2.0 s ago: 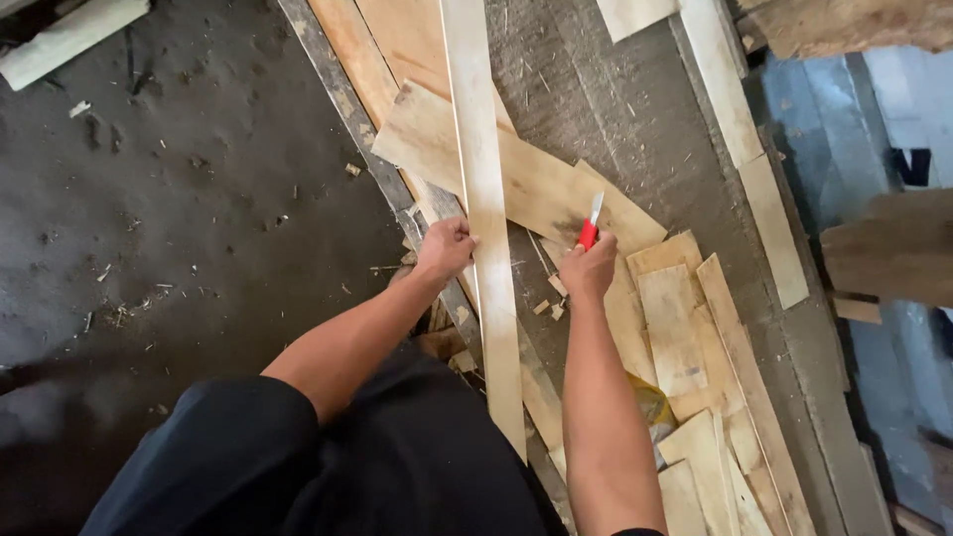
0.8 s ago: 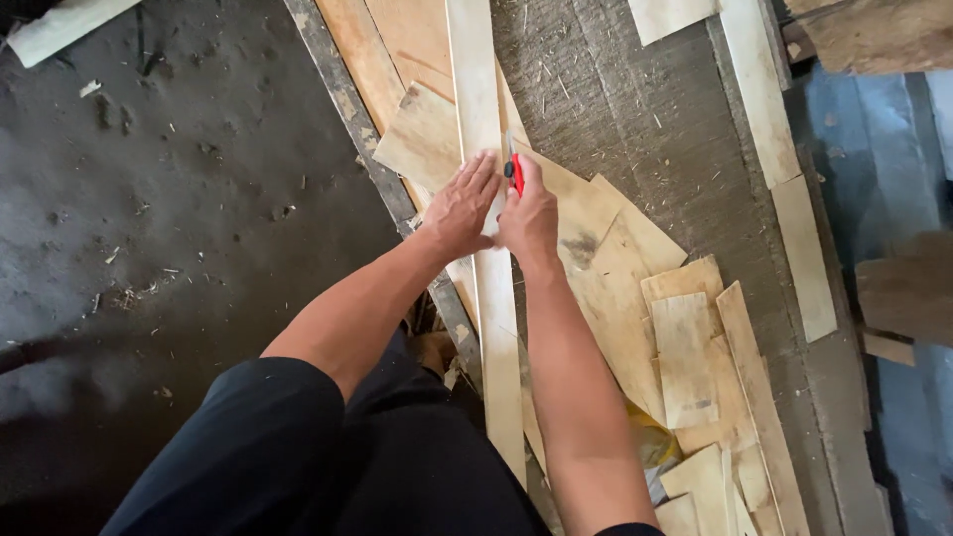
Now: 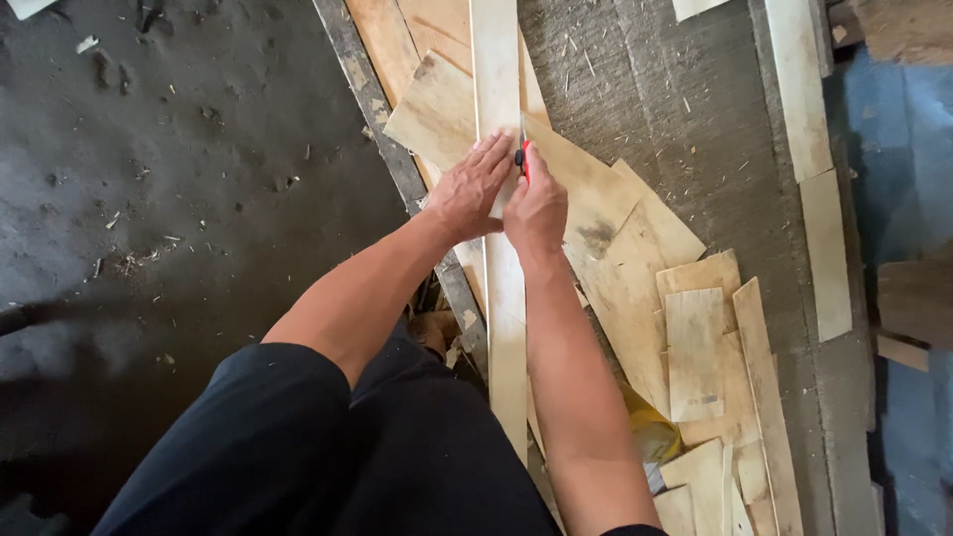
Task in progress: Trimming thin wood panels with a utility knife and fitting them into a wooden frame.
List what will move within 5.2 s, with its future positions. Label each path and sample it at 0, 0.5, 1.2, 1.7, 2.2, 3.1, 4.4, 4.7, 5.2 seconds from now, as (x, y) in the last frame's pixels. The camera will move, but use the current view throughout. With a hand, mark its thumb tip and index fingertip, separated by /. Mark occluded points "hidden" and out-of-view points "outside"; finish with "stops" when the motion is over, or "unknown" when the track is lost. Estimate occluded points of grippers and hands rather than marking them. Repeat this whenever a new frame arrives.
red utility knife: (524, 156) (527, 160) (525, 168) (526, 172) (526, 175) (528, 194) (522, 212) (519, 222) (522, 232)
right hand: (525, 178)/(532, 141) (529, 183)/(534, 143) (528, 192)/(534, 152) (529, 195)/(534, 159) (529, 202)/(535, 164) (531, 219)/(537, 182) (522, 238)/(530, 204) (519, 251)/(529, 215) (523, 261)/(531, 224)

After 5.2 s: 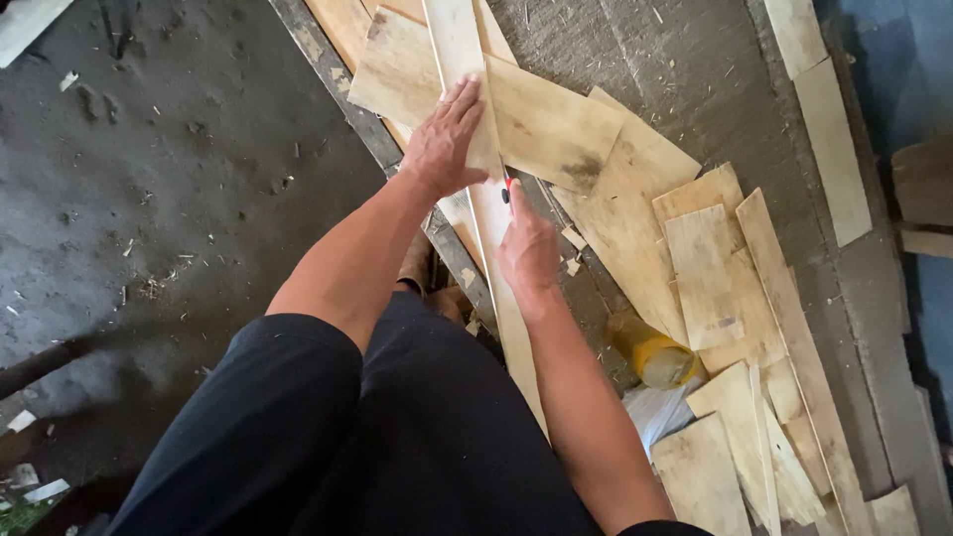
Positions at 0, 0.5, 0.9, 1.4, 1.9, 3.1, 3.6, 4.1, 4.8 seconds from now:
red utility knife: (508, 191) (510, 207) (511, 216) (513, 225) (515, 234) (520, 264) (524, 282) (527, 294) (531, 302)
right hand: (514, 220)/(516, 180) (518, 234)/(519, 199) (517, 245)/(520, 207) (519, 254)/(520, 219) (523, 262)/(525, 224) (530, 289)/(530, 257) (535, 304)/(535, 273) (535, 317)/(537, 287) (541, 327)/(539, 295)

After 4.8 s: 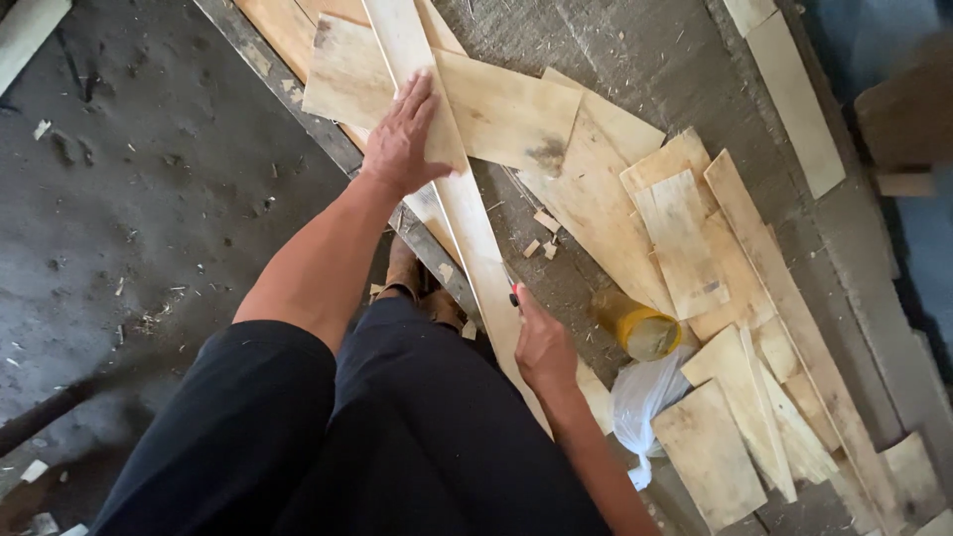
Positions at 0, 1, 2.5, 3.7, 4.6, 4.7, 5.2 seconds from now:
red utility knife: (515, 293) (482, 173) (435, 93) (458, 166) (476, 213) (478, 218) (486, 238)
right hand: (527, 317)/(522, 286) (487, 192)/(481, 154) (447, 116)/(437, 74) (475, 191)/(464, 155) (491, 243)/(486, 202) (492, 246)/(487, 206) (496, 260)/(492, 230)

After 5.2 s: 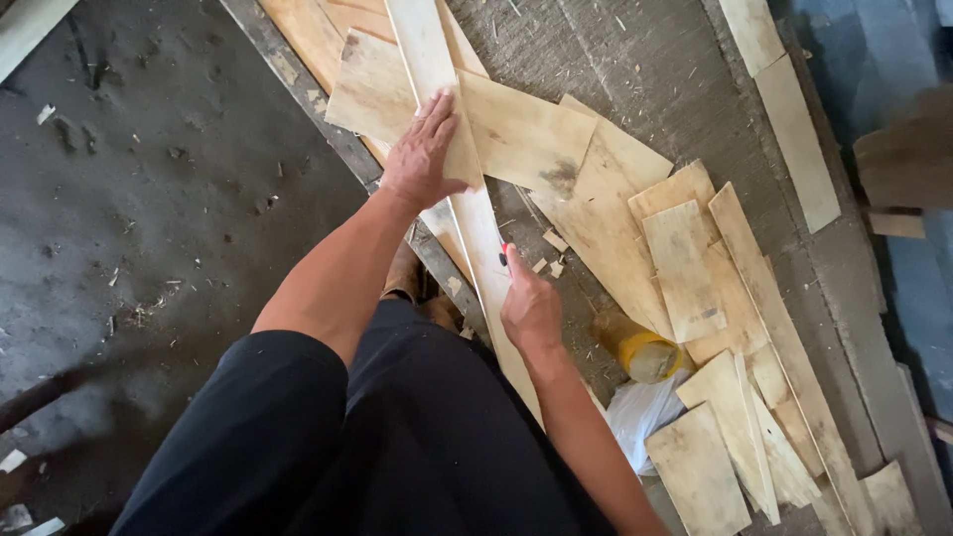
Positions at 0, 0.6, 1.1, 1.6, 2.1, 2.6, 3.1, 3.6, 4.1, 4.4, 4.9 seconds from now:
red utility knife: (505, 253) (509, 279) (515, 297) (549, 285) (481, 142) (463, 114) (459, 114) (479, 185) (502, 253) (520, 296) (543, 248)
thin wood sliver: hidden hidden hidden hidden hidden hidden hidden hidden (470, 177) (470, 177) (495, 211)
right hand: (514, 275)/(510, 246) (520, 305)/(518, 270) (528, 328)/(524, 294) (546, 313)/(556, 275) (485, 168)/(488, 125) (470, 140)/(466, 95) (471, 139)/(465, 98) (493, 207)/(486, 169) (514, 275)/(508, 242) (531, 315)/(527, 286) (520, 269)/(526, 263)

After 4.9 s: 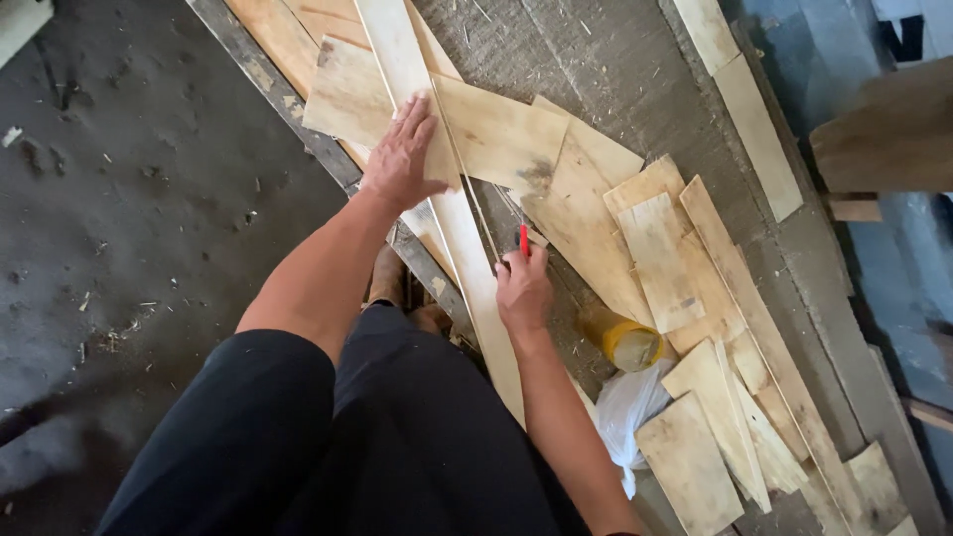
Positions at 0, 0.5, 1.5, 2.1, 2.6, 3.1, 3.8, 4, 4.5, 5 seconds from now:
red utility knife: (524, 241) (560, 265) (530, 285) (512, 229) (496, 210) (507, 200) (460, 119) (457, 118) (453, 121) (456, 127)
long pale wood strip: (442, 179) (440, 175) (425, 164) (434, 147) (440, 138) (439, 136) (438, 144) stops
thin wood sliver: (475, 201) (525, 219) (544, 168) stops
left hand: (446, 193)/(433, 117) (446, 192)/(430, 114) (443, 246)/(430, 234) (425, 165)/(416, 152) (415, 98)/(410, 85) (429, 116)/(409, 77) (445, 203)/(436, 111) stops
right hand: (502, 262)/(508, 257) (525, 279)/(532, 274) (503, 312)/(510, 309) (479, 259)/(492, 246) (469, 238)/(477, 223) (490, 232)/(487, 214) (466, 159)/(471, 107) (455, 164)/(465, 106) (465, 157)/(465, 111) (463, 164)/(463, 117)

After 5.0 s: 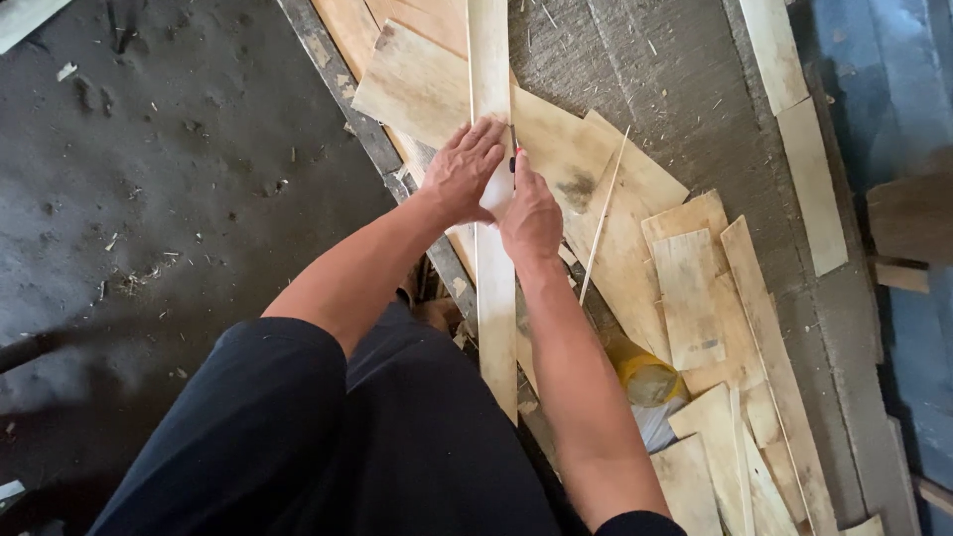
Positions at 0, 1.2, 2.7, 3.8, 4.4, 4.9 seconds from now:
red utility knife: (515, 159) (516, 185) (511, 271) (517, 163) (515, 167) (515, 179)
right hand: (516, 195)/(524, 151) (522, 224)/(524, 179) (517, 307)/(523, 263) (520, 191)/(528, 150) (516, 202)/(524, 161) (517, 208)/(524, 174)

